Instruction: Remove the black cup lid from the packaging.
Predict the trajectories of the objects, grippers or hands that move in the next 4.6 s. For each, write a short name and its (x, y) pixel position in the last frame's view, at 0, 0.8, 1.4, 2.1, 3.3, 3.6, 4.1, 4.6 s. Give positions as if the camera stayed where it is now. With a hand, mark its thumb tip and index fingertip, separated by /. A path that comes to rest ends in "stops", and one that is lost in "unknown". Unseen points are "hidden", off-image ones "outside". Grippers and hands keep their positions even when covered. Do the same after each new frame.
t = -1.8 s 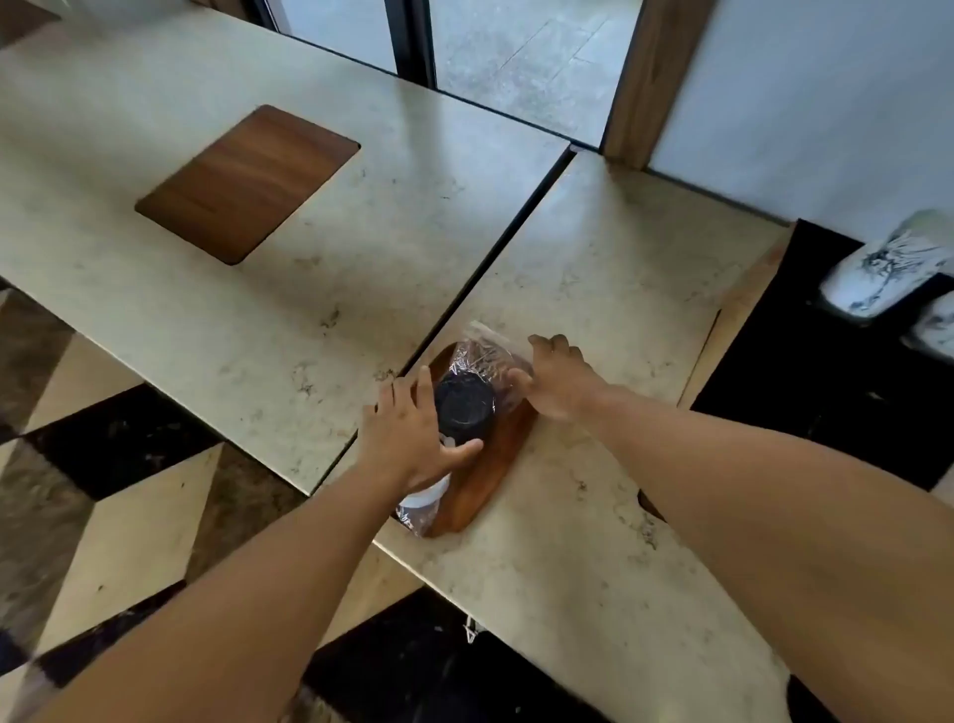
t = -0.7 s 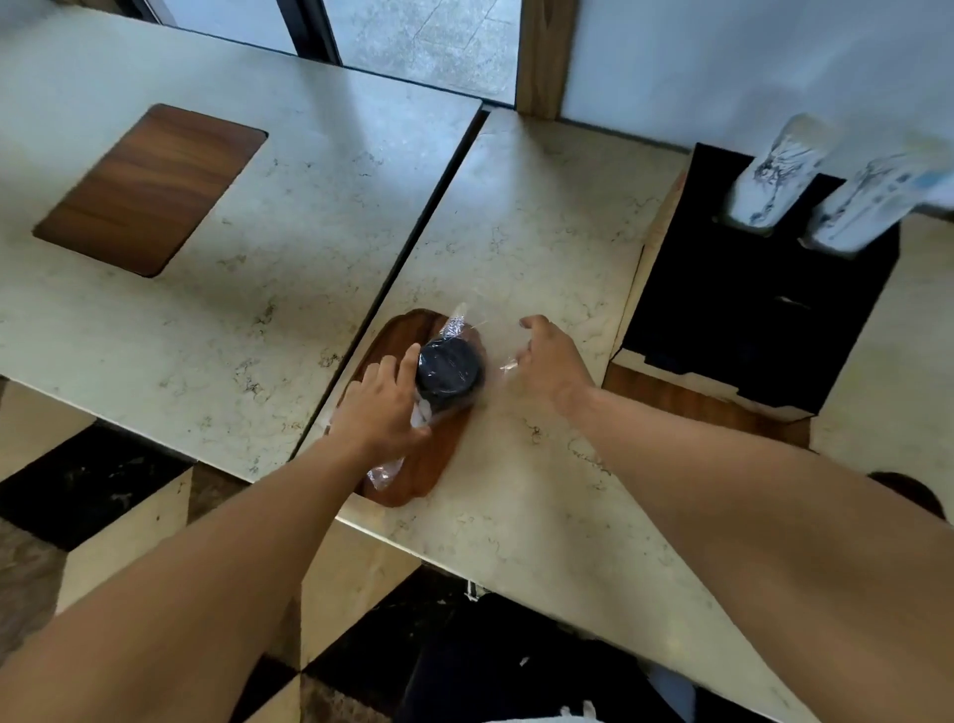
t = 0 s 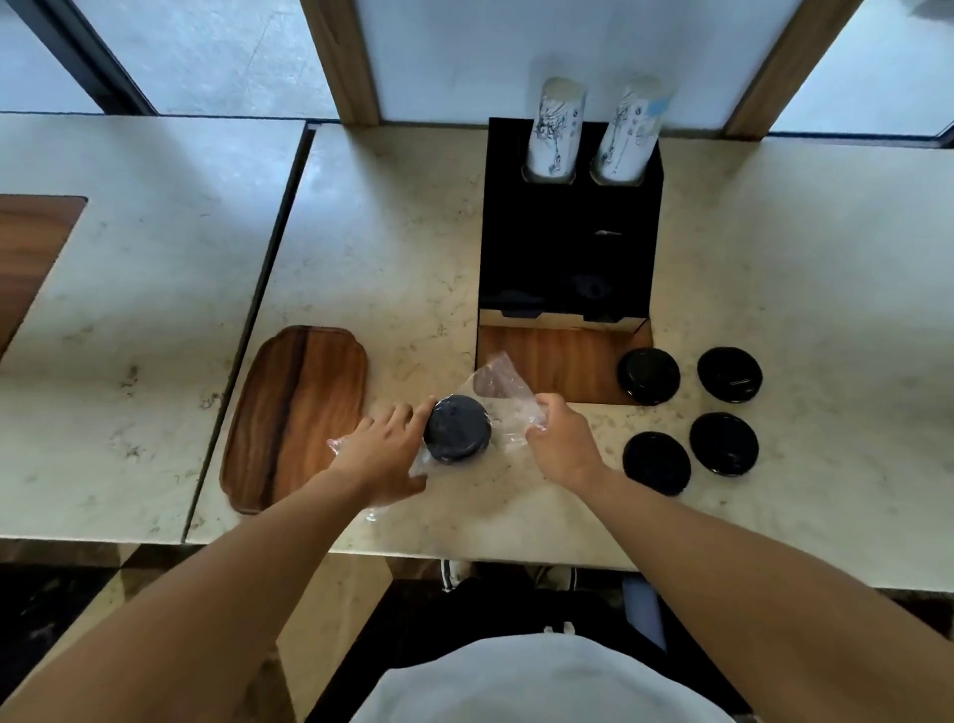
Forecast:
clear plastic bag: (450, 432) (456, 440) (448, 443) (449, 446) (485, 435) (473, 435) stops
stack of black cup lids: (456, 428) (468, 441) (477, 443) (479, 443) (478, 443) (479, 441) (477, 437) (471, 439)
left hand: (429, 480)/(427, 394) (484, 457)/(457, 385) (516, 451)/(480, 389) (509, 453)/(476, 403) (514, 453)/(478, 401) (515, 453)/(480, 399) (523, 444)/(486, 378) (491, 464)/(459, 389)
right hand: (534, 428)/(535, 398) (543, 437)/(555, 414) (517, 413)/(525, 407) (517, 412)/(528, 414) (579, 384)/(575, 389) (534, 388)/(526, 388) (540, 400)/(527, 406) (531, 397)/(531, 404)

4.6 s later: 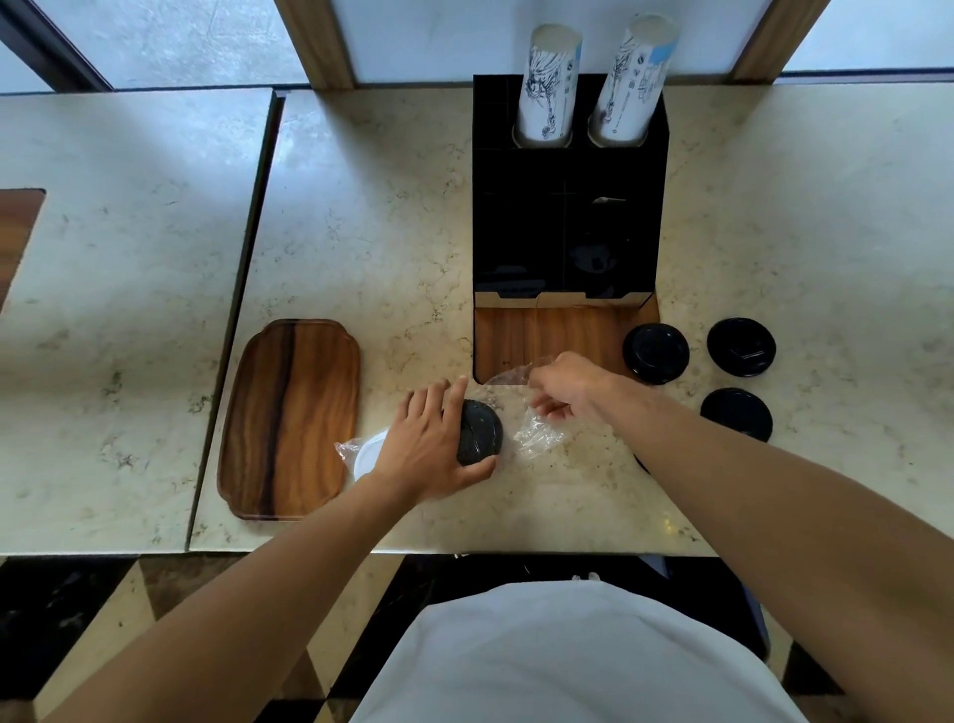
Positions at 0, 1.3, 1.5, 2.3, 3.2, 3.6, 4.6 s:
clear plastic bag: (474, 428) (458, 434) (451, 434) (454, 438) (459, 434) stops
stack of black cup lids: (473, 432) (469, 435) (470, 435) (471, 434) (490, 425) (513, 416) (548, 401)
left hand: (495, 457)/(457, 380) (480, 476)/(439, 405) (478, 478)/(437, 402) (464, 471)/(437, 419) (471, 467)/(442, 410) stops
right hand: (533, 384)/(534, 391) (537, 417)/(527, 414) (519, 425)/(513, 416) (498, 425)/(501, 425) (506, 419)/(512, 411) (525, 404)/(532, 403) (543, 372)/(550, 376)

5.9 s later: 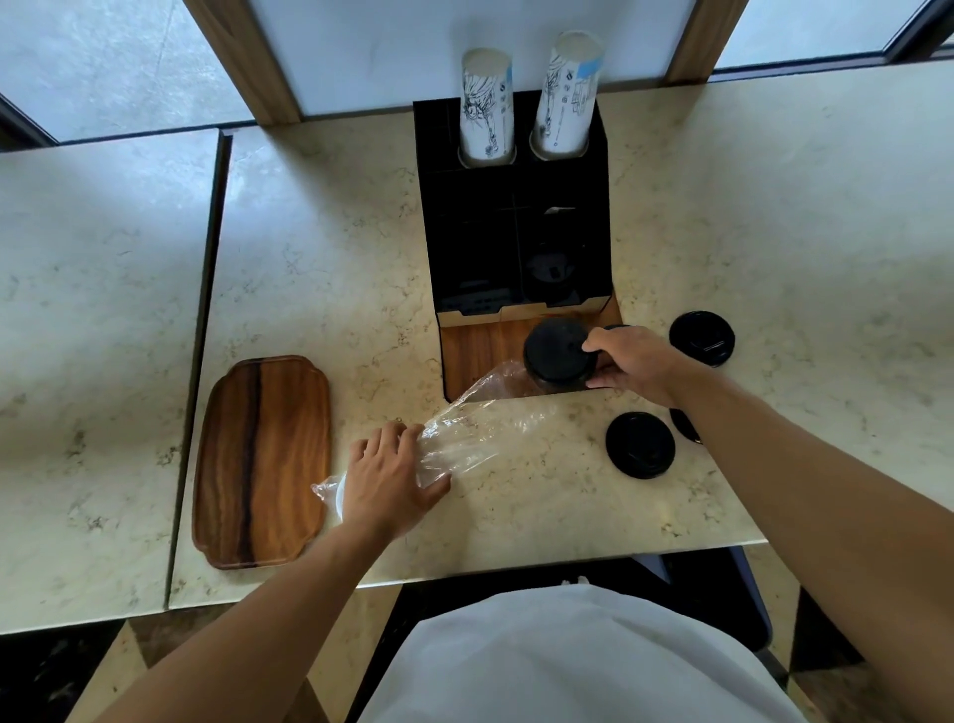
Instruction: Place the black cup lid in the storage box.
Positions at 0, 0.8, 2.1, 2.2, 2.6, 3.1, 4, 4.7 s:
clear plastic bag: (447, 443) (442, 410) (444, 400) (445, 402) (445, 401) (444, 401) (445, 405) (457, 439)
stack of black cup lids: (559, 352) (557, 247) stops
stack of white cup lids: (368, 499) (370, 481) (375, 466) (375, 466) (375, 466) (376, 465) (377, 466) (389, 474)
left hand: (450, 471)/(415, 429) (441, 442)/(404, 416) (445, 432)/(410, 408) (445, 433)/(410, 409) (445, 433)/(411, 409) (445, 432)/(411, 408) (451, 436)/(416, 411) (433, 451)/(424, 404)
right hand: (579, 351)/(577, 353) (571, 255)/(575, 266) (551, 267)/(556, 264) (549, 270)/(556, 264) (545, 267)/(550, 263) (542, 267)/(549, 271) (544, 333)/(530, 331) (525, 428)/(491, 422)

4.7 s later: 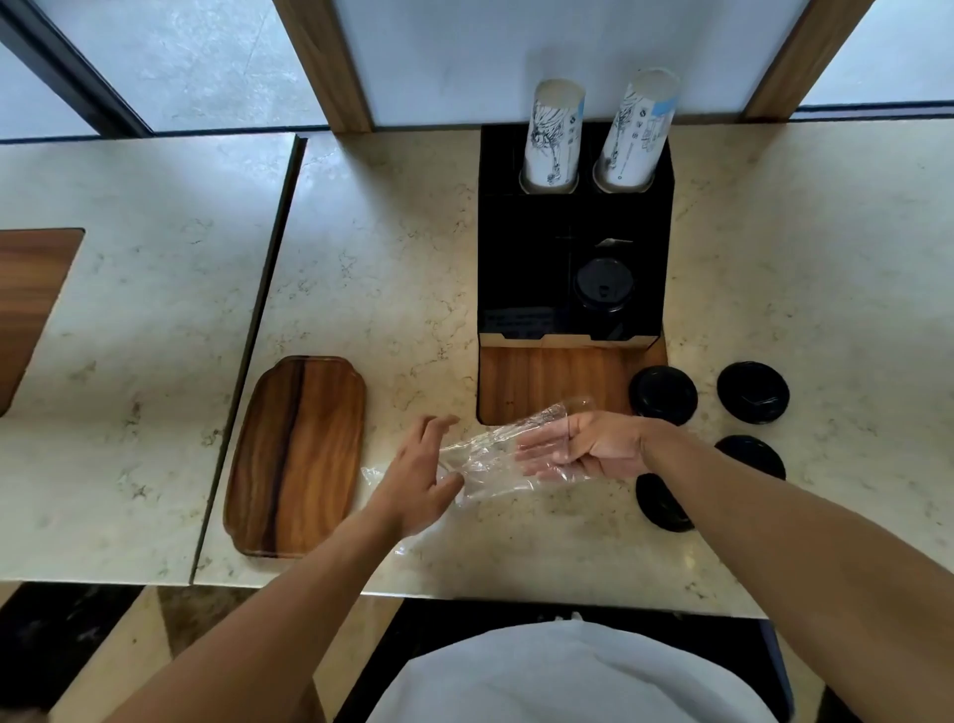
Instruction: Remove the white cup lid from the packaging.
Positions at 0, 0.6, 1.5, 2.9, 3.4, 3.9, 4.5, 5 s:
clear plastic bag: (484, 462) (480, 462) (493, 468) (491, 487) (474, 495) (488, 495) (461, 500) (442, 516)
stack of white cup lids: (413, 486) (422, 494) (455, 492) (481, 491) (487, 494) (548, 483) (505, 493) (503, 496)
left hand: (460, 472)/(456, 422) (434, 544)/(386, 454) (440, 536)/(420, 472) (453, 525)/(408, 463) (465, 533)/(409, 465) (467, 533)/(412, 464) (473, 534)/(439, 457) (484, 537)/(461, 472)
right hand: (554, 461)/(520, 450) (542, 466)/(498, 451) (474, 471)/(480, 479) (511, 485)/(509, 480) (511, 510)/(511, 498) (568, 481)/(573, 485) (523, 487)/(525, 481) (520, 488)/(519, 479)

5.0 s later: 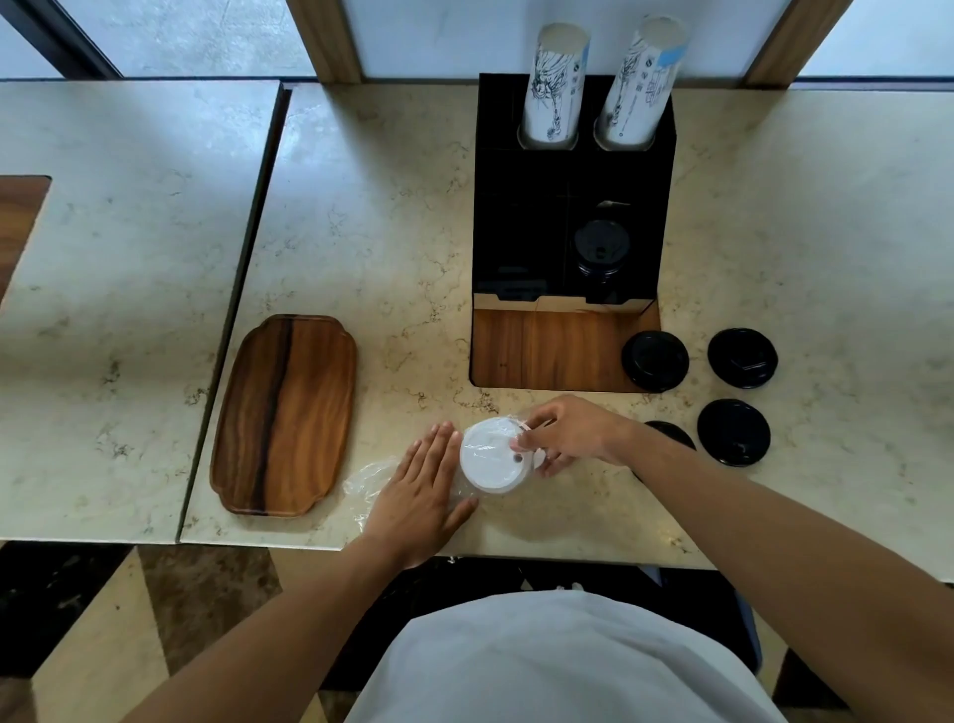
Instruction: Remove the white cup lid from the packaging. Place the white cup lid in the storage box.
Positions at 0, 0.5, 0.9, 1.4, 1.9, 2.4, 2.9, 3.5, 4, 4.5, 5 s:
clear plastic bag: (435, 474) (451, 467) (443, 464) (433, 473) (394, 435) (395, 425) stops
stack of white cup lids: (496, 455) (540, 410) (542, 393) (544, 375) (523, 372) (519, 368) (523, 314) (520, 247) (513, 251) stops
left hand: (476, 495)/(454, 432) (477, 498)/(446, 438) (447, 482)/(464, 448) (426, 476)/(455, 447) (410, 427)/(404, 391) (480, 375)/(467, 376) (507, 324)/(495, 315) (501, 262)/(507, 261) (500, 272)/(491, 263) stops
right hand: (513, 446)/(512, 439) (557, 397)/(566, 397) (565, 383)/(567, 392) (564, 372)/(570, 375) (543, 374)/(546, 378) (536, 374)/(542, 376) (543, 317)/(547, 325) (535, 256)/(560, 249) (525, 260)/(542, 263) (522, 282)/(529, 278) (531, 275)/(532, 275)

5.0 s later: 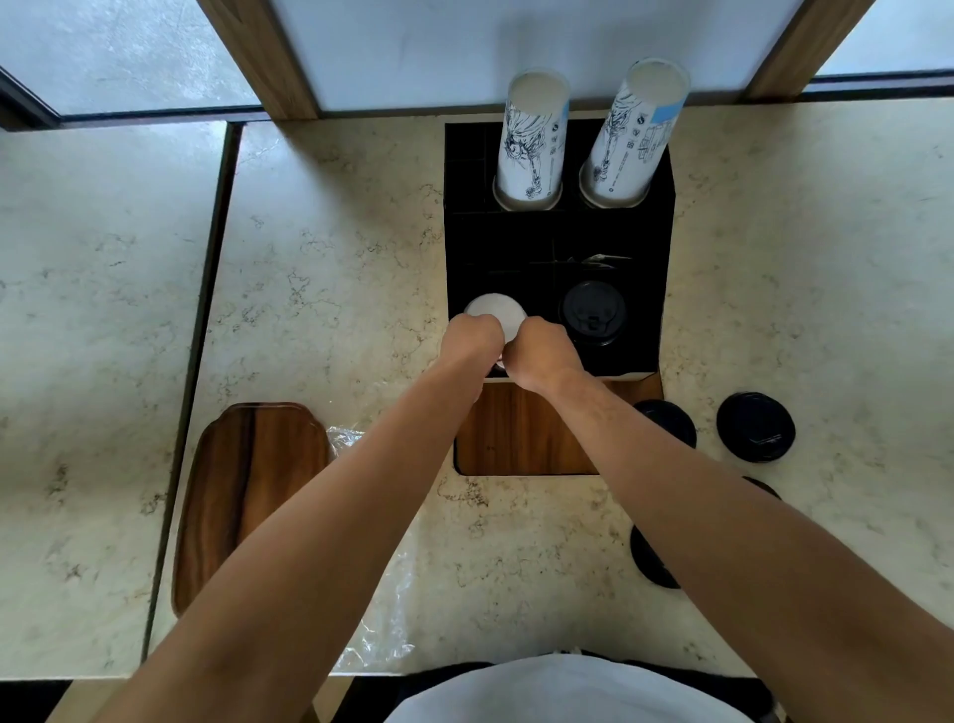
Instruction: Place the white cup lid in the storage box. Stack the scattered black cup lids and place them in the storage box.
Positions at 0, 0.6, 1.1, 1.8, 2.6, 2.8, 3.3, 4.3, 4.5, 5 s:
black cup lid: (666, 553) (666, 553) (666, 553) (666, 553) (665, 539) (664, 537) (655, 522) (628, 526) (619, 523) (589, 502)
black cup lid: (747, 510) (747, 510) (747, 510) (747, 510) (747, 510) (747, 510) (742, 511) (635, 523) (620, 516) (586, 494)
left hand: (481, 335)/(470, 324) (475, 352)/(452, 317) (482, 451)/(477, 421) (598, 521)/(587, 499) (633, 535)/(635, 537) (641, 534)/(645, 533) (630, 523)/(631, 513) (595, 521)/(620, 519) (602, 509)/(611, 512) (575, 499)/(569, 490)
right hand: (516, 352)/(518, 348) (508, 364)/(521, 331) (555, 451)/(569, 422) (708, 571)/(710, 508) (660, 583)/(688, 507) (660, 581)/(690, 504) (720, 546)/(765, 480) (624, 570)/(640, 478) (610, 567)/(622, 476) (664, 464)/(673, 403)

